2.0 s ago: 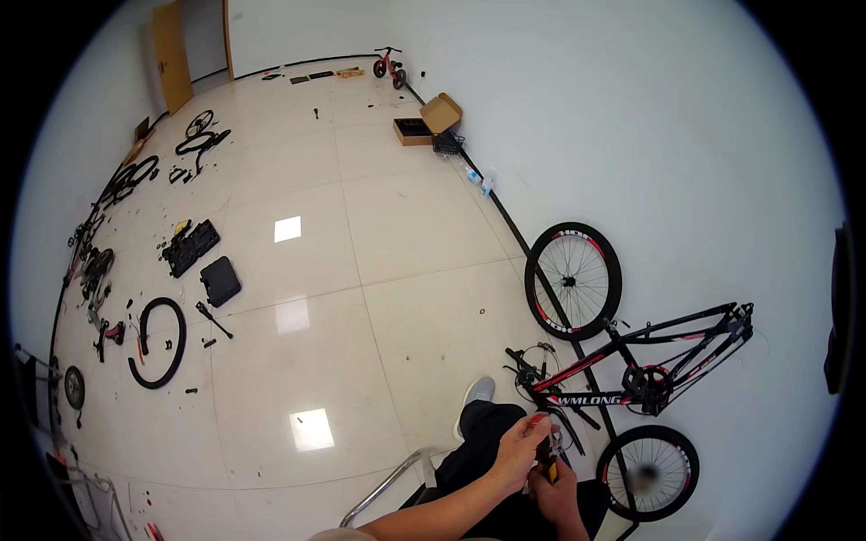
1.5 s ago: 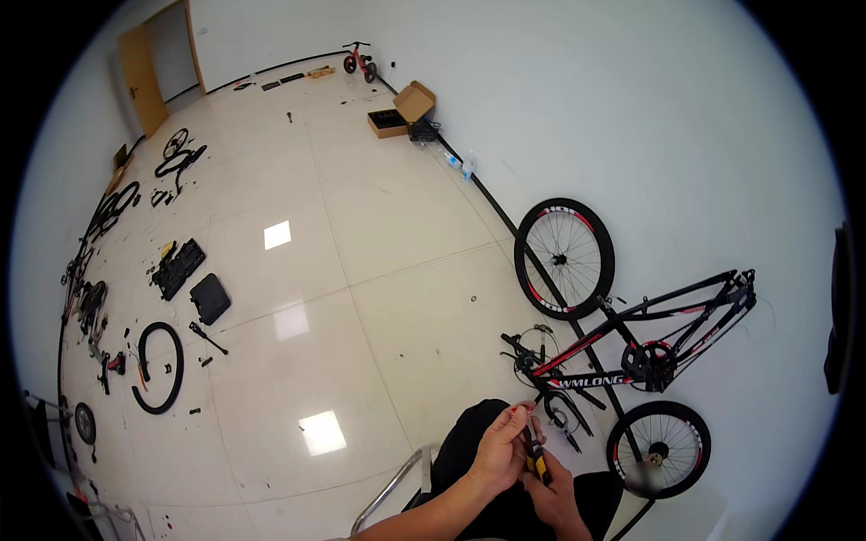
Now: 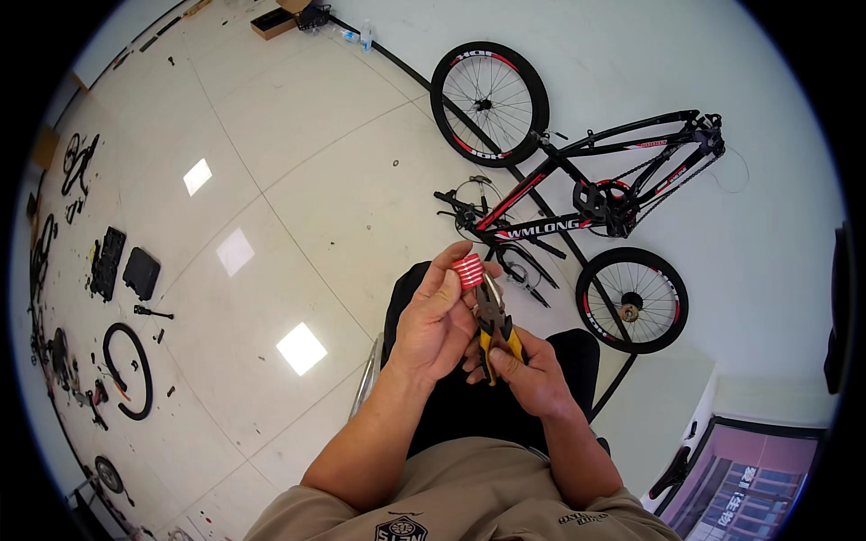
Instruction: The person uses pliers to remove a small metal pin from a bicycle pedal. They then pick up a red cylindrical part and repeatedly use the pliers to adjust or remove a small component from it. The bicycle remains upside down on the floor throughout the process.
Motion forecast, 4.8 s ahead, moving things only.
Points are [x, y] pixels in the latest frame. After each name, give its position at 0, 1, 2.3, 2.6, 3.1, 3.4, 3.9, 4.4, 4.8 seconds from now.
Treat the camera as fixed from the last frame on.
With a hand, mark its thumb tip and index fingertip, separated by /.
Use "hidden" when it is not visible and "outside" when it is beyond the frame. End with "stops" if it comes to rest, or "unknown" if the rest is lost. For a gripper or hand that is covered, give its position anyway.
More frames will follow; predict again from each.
yellow-handled pliers: [495, 326] [519, 342] [515, 352] [510, 347] [512, 344] [512, 336] stops
red cylindrical part with silver stripes: [468, 272] [499, 303] [506, 310] [504, 298] [505, 296] [497, 288] [481, 282] [479, 284] [486, 287]
left hand: [448, 271]/[468, 242] [502, 336]/[503, 288] [509, 336]/[498, 299] [508, 314]/[510, 284] [505, 313]/[515, 282] [496, 297]/[510, 269] [456, 267]/[489, 249] [459, 268]/[482, 276] [467, 270]/[493, 262]
right hand: [491, 347]/[477, 339] [502, 350]/[506, 324] [485, 358]/[484, 351] [486, 361]/[476, 355] [487, 360]/[479, 353] [490, 354]/[484, 346] [499, 354]/[488, 356] [509, 353]/[487, 338] [506, 358]/[492, 335]

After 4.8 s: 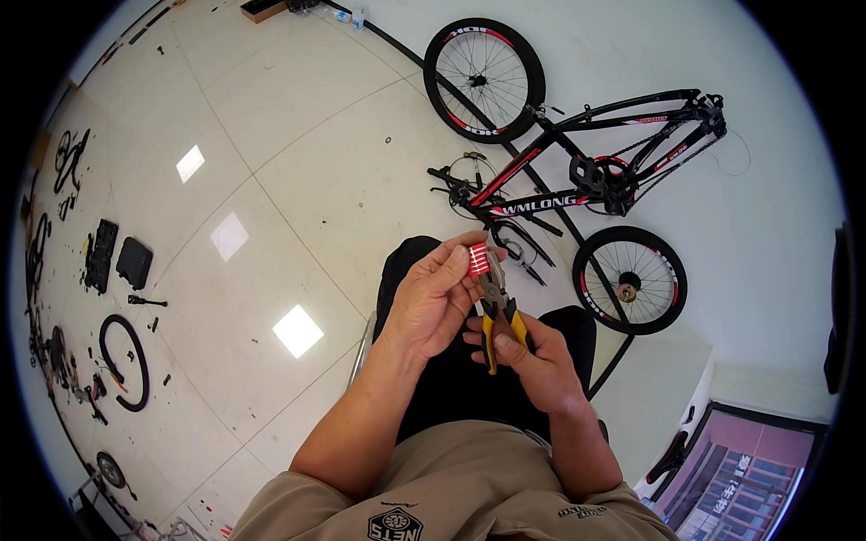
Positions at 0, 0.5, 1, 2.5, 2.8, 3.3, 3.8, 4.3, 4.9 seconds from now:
yellow-handled pliers: [499, 308] [508, 310] [507, 308] [508, 309] [510, 313] [510, 316] [515, 343] [512, 348] [508, 336]
red cylindrical part with silver stripes: [478, 260] [481, 265] [480, 264] [484, 267] [484, 268] [486, 275] [498, 316] [499, 324] [495, 308]
left hand: [457, 242]/[485, 234] [463, 248]/[493, 237] [462, 246]/[492, 236] [465, 254]/[496, 235] [470, 258]/[495, 230] [477, 287]/[494, 251] [481, 341]/[511, 288] [477, 355]/[514, 293] [479, 329]/[505, 285]
right hand: [499, 335]/[485, 311] [507, 338]/[491, 324] [503, 335]/[489, 322] [506, 336]/[490, 324] [502, 334]/[495, 336] [496, 336]/[490, 318] [492, 339]/[495, 318] [490, 344]/[493, 323] [485, 335]/[489, 314]

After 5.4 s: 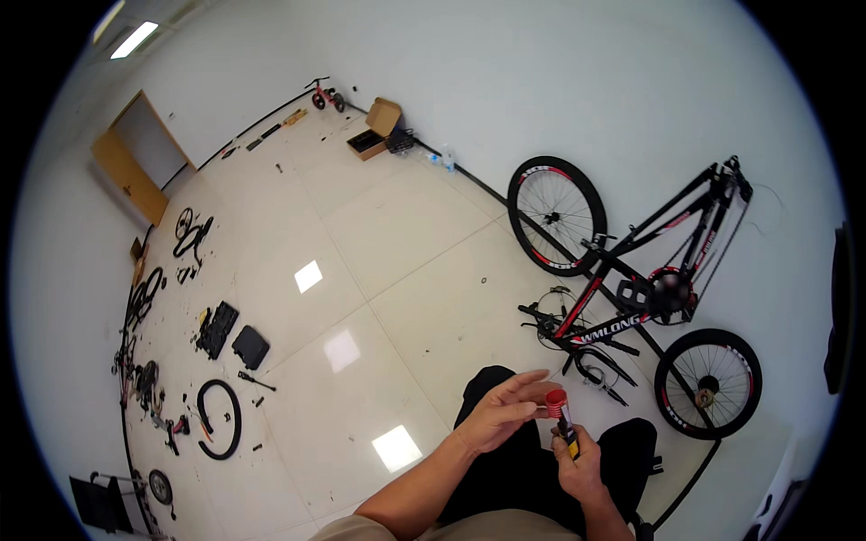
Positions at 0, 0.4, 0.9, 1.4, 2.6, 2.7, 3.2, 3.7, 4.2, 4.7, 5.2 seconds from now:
yellow-handled pliers: [568, 433] [620, 438] stops
red cylindrical part with silver stripes: [556, 403] [619, 404] stops
left hand: [530, 406]/[544, 373] [561, 394]/[598, 397] [716, 526]/[724, 518] outside outside outside outside outside outside outside outside
right hand: [555, 441]/[556, 432] [605, 447]/[605, 442] stops

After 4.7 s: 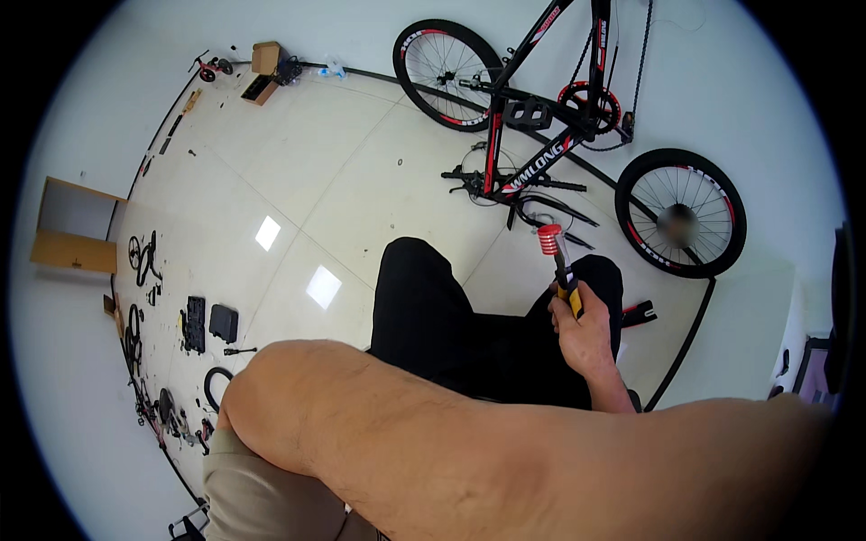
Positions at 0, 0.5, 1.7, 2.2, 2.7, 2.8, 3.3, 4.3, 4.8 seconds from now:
yellow-handled pliers: [566, 281] [565, 281] [564, 282] [557, 278] [554, 272] [556, 270] [546, 272] [539, 279] [538, 278]
red cylindrical part with silver stripes: [549, 239] [547, 240] [548, 242] [541, 239] [538, 237] [539, 235] [530, 237] [518, 248] [519, 248]
left hand: [681, 530]/[694, 517] [682, 525]/[695, 511] [380, 271]/[389, 264] [389, 256]/[392, 248] [350, 272]/[351, 263] [339, 292]/[338, 281] [362, 356]/[334, 340] [365, 357]/[342, 344] [365, 358]/[342, 346]
right hand: [554, 300]/[552, 292] [555, 300]/[552, 292] [554, 302]/[550, 294] [540, 299]/[537, 291] [541, 295]/[537, 287] [541, 293]/[537, 285] [535, 295]/[531, 287] [533, 303]/[533, 295] [533, 302]/[534, 293]

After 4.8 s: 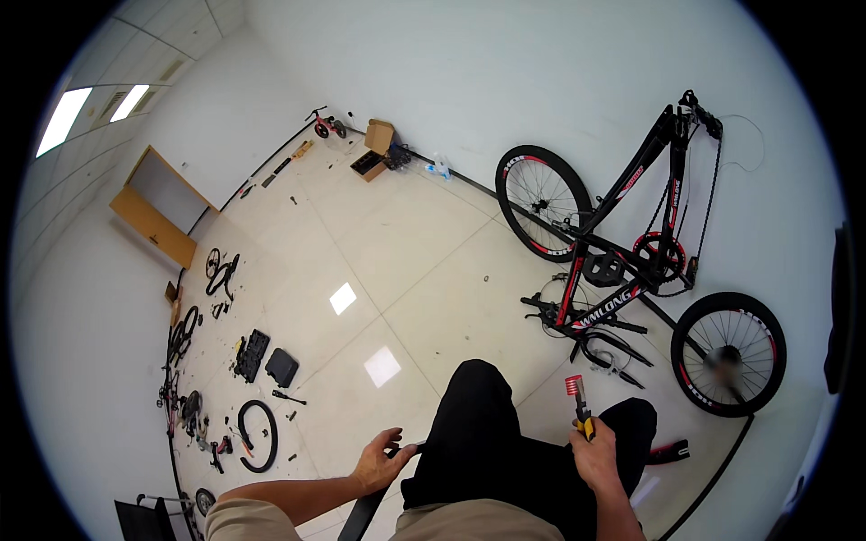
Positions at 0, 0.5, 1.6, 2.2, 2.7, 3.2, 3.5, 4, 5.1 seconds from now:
yellow-handled pliers: [583, 414] [582, 414] [547, 418] [541, 426] [546, 437] [554, 439] [551, 441] [544, 432] [549, 423]
red cylindrical part with silver stripes: [574, 385] [572, 384] [535, 385] [525, 397] [528, 416] [544, 433] [542, 428] [531, 405] [518, 384]
left hand: [415, 448]/[396, 432] [410, 448]/[395, 432] [527, 373]/[543, 362] [529, 406]/[540, 373] [539, 435]/[554, 400] [549, 451]/[565, 414] [550, 445]/[565, 410] [533, 411]/[542, 386] [525, 404]/[524, 369]
right hand: [574, 434]/[577, 426] [572, 432]/[577, 423] [533, 436]/[528, 430] [531, 442]/[531, 437] [532, 442]/[533, 424] [536, 438]/[535, 419] [532, 441]/[530, 428] [530, 453]/[530, 449] [539, 442]/[534, 434]

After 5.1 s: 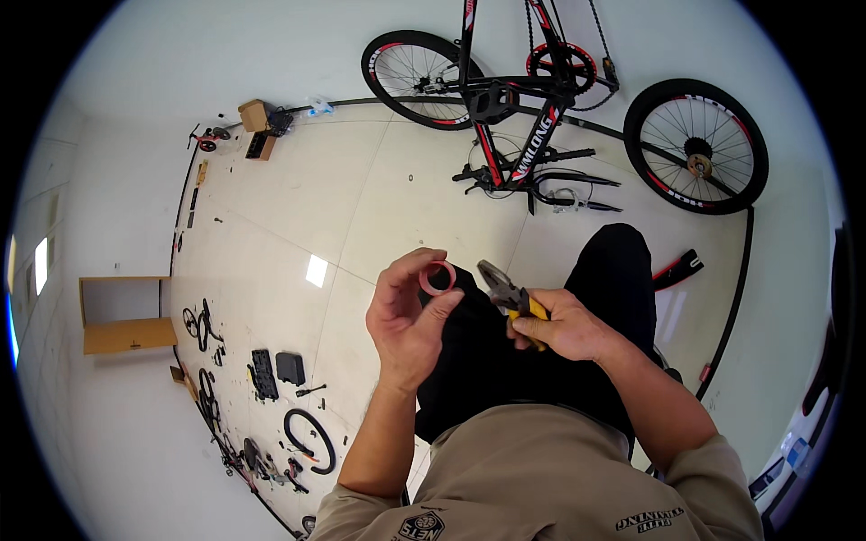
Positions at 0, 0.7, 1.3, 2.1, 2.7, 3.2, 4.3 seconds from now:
yellow-handled pliers: [514, 298] [538, 264] [542, 262] [537, 264] [540, 266] [529, 267] [527, 267]
red cylindrical part with silver stripes: [437, 277] [499, 297] [503, 301] [509, 304] [502, 304] [493, 303] [493, 305]
left hand: [459, 295]/[433, 258] [508, 316]/[492, 275] [511, 320]/[500, 284] [511, 319]/[503, 301] [507, 314]/[498, 309] [504, 314]/[498, 310] [499, 313]/[486, 289]
right hand: [512, 324]/[505, 316] [517, 311]/[513, 281] [522, 301]/[515, 273] [522, 295]/[511, 277] [521, 295]/[514, 275] [510, 300]/[503, 279] [508, 301]/[501, 281]

